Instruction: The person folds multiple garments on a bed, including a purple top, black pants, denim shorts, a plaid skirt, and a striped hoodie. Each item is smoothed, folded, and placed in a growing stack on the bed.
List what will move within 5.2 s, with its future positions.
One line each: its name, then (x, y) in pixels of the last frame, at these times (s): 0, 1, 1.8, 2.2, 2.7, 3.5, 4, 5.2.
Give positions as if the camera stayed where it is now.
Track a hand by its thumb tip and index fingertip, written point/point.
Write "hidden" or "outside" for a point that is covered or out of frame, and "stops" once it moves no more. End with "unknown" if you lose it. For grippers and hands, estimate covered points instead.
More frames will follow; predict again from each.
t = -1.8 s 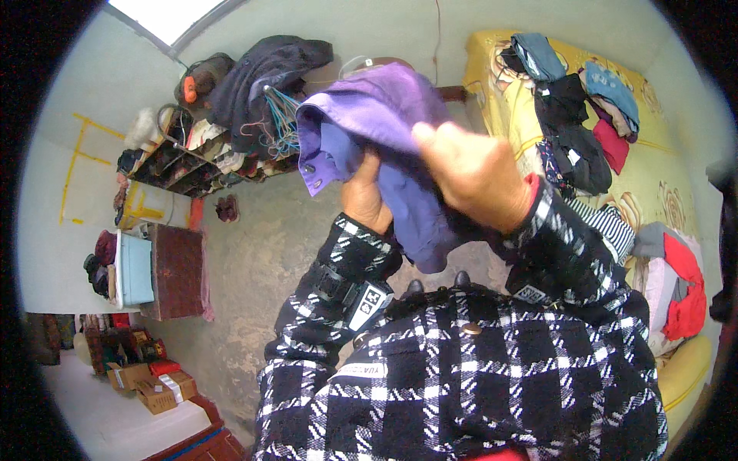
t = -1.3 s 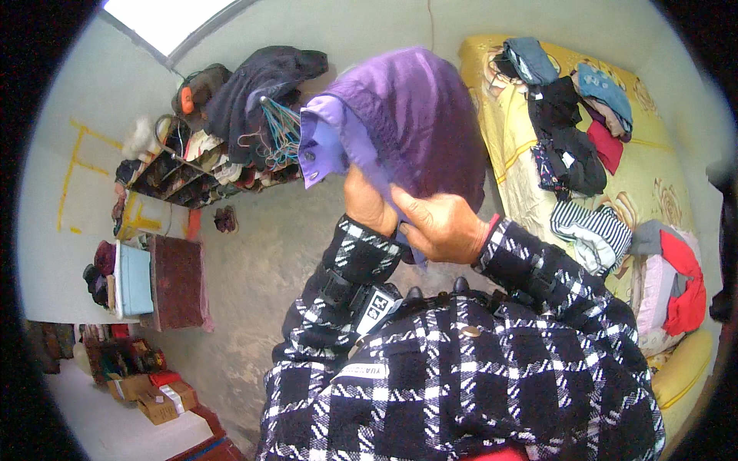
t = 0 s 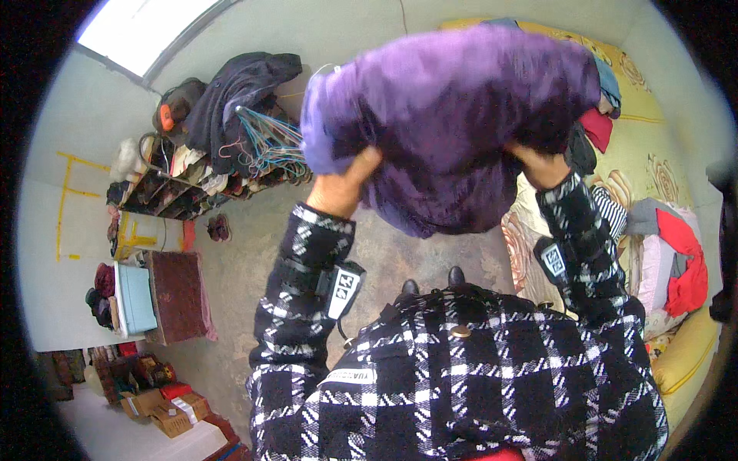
purple top: (444, 121) (517, 189) (661, 258) (612, 248) (607, 243) (595, 232) (597, 230) (591, 234)
left hand: (379, 152)/(368, 119) (464, 180)/(471, 146) (604, 184)/(602, 196) (581, 201)/(569, 217) (558, 201)/(564, 194) (543, 186)/(536, 186) (537, 186)/(535, 184) (548, 183)/(541, 163)
right hand: (497, 140)/(493, 114) (518, 216)/(520, 192) (644, 285)/(659, 266) (583, 265)/(592, 245) (567, 265)/(590, 241) (643, 243)/(643, 236) (647, 256)/(647, 255) (621, 287)/(632, 287)

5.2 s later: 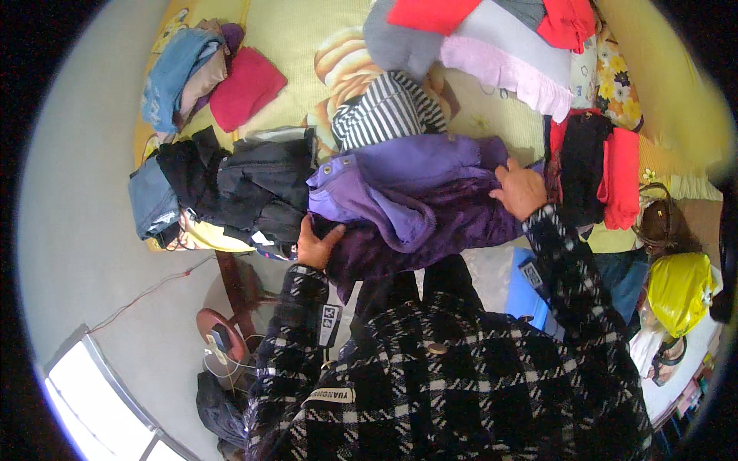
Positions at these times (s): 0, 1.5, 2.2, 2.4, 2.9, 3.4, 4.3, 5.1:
purple top: (417, 205) (402, 211) (392, 209) (391, 212) (422, 182) (423, 178) (421, 176) (449, 160)
left hand: (339, 227)/(314, 209) (312, 208)/(311, 190) (310, 257)/(273, 245) (318, 257)/(309, 255) (324, 226)/(320, 207) (364, 204)/(352, 191) (416, 225)/(392, 178) (472, 168)/(466, 148)
right hand: (495, 194)/(505, 180) (465, 186)/(477, 162) (479, 170)/(489, 137) (490, 173)/(493, 163) (554, 151)/(551, 134) (508, 149)/(532, 146) (457, 186)/(460, 157) (466, 196)/(486, 175)

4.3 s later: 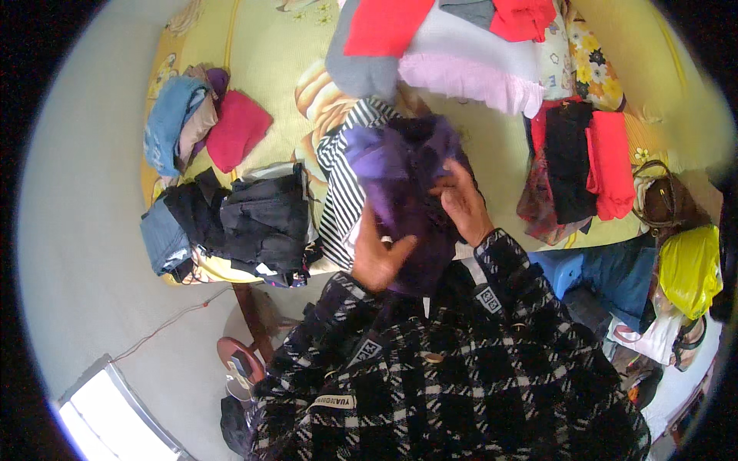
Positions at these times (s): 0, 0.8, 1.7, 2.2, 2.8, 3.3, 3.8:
purple top: (409, 190) (464, 165) (490, 177) (490, 171) (481, 175) (476, 169) (458, 192)
left hand: (409, 237)/(382, 195) (462, 175)/(455, 156) (458, 198)/(459, 153) (474, 191)/(472, 153) (464, 181)/(465, 153) (388, 246)/(382, 223) (357, 298)/(346, 284)
right hand: (445, 195)/(446, 166) (461, 203)/(479, 179) (491, 203)/(498, 188) (466, 219)/(483, 186) (457, 226)/(480, 185) (442, 208)/(456, 162) (460, 174)/(463, 144)

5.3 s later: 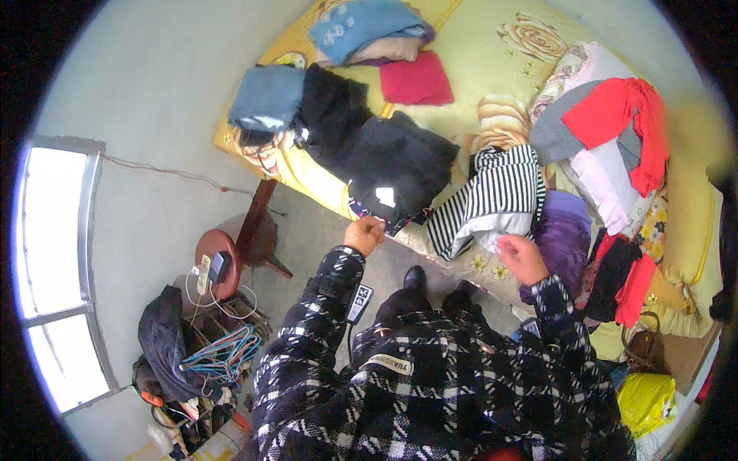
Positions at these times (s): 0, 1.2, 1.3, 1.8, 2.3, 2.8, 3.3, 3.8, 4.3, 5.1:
black pants with floral garment: (400, 167) (407, 181) (419, 196) (501, 215) (510, 222) (514, 211) (515, 208) (520, 196) stops
ripped denim shorts: (363, 25) (363, 25) (363, 25) (363, 25) (363, 25) (363, 25) (363, 25) (363, 25) (363, 25) (331, 40)
left hand: (382, 225)/(382, 228) (321, 215)/(329, 218) (331, 195)/(344, 198) (458, 207)/(458, 216) (512, 215)/(499, 205) (500, 210)/(487, 198) (431, 210)/(425, 207) (281, 244)/(285, 246) (223, 270)/(228, 273) (211, 274)/(216, 277)
right hand: (498, 250)/(498, 240) (438, 195)/(433, 184) (453, 217)/(450, 192) (539, 228)/(539, 214) (532, 226)/(534, 215) (524, 210)/(536, 192) (524, 217)/(535, 199) (479, 200)/(485, 186) (372, 173)/(375, 166) (381, 28)/(402, 29)

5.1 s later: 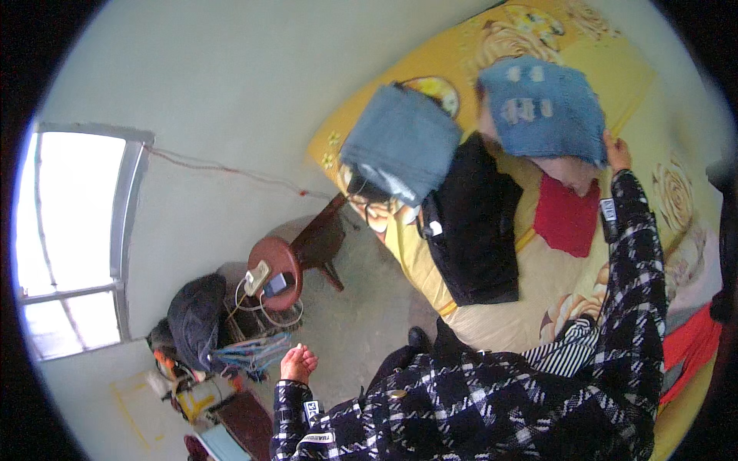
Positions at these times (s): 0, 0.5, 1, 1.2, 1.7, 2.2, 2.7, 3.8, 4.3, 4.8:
ripped denim shorts: (544, 109) (535, 110) (529, 69) (332, 254) (288, 342) (395, 334) (433, 348) (544, 408) (578, 384) (578, 381)
left hand: (298, 345)/(302, 349) (302, 360)/(306, 364) (308, 305)/(319, 303) (298, 279)/(352, 270) (208, 332)/(233, 299) (342, 313)/(356, 292) (370, 365)/(406, 322) (525, 397)/(534, 376) (502, 364)/(498, 359) (495, 355)/(494, 355)
right hand: (602, 132)/(615, 139) (583, 127)/(584, 126) (575, 122)/(573, 80) (428, 311)/(409, 291) (325, 385)/(307, 376) (401, 409)/(404, 384) (463, 380)/(460, 352) (544, 427)/(551, 405) (579, 398)/(577, 389) (577, 399)/(578, 386)

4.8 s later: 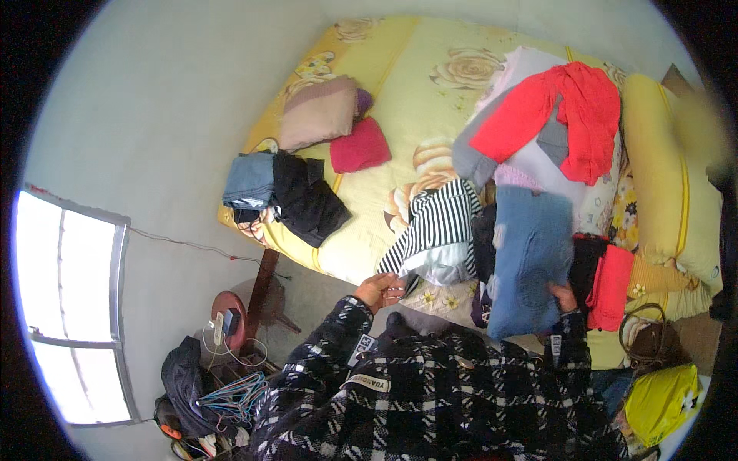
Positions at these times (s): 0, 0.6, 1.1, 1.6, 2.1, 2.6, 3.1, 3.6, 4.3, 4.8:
ripped denim shorts: (530, 259) (521, 242) stops
pink garment with plaid trim: (318, 112) (318, 112) (318, 112) (318, 112) (318, 112) (311, 105) (306, 107) (305, 97) (303, 129) (221, 196)
left hand: (390, 273)/(397, 277) (357, 286)/(364, 290) (291, 278)/(299, 280) (250, 314)/(255, 315) (237, 342)/(242, 343) (243, 343)/(248, 345) (249, 335)/(252, 337) (254, 337)/(257, 339) (222, 233)/(235, 228) (188, 201)/(208, 191)
right hand: (552, 282)/(545, 270) (561, 256)/(578, 235) (514, 232)/(525, 213) (354, 236)/(359, 226) (320, 144)/(313, 121) (316, 117)/(307, 104) (309, 126)/(298, 111) (306, 107)/(301, 97) (310, 95)/(315, 87) (243, 218)/(243, 189)

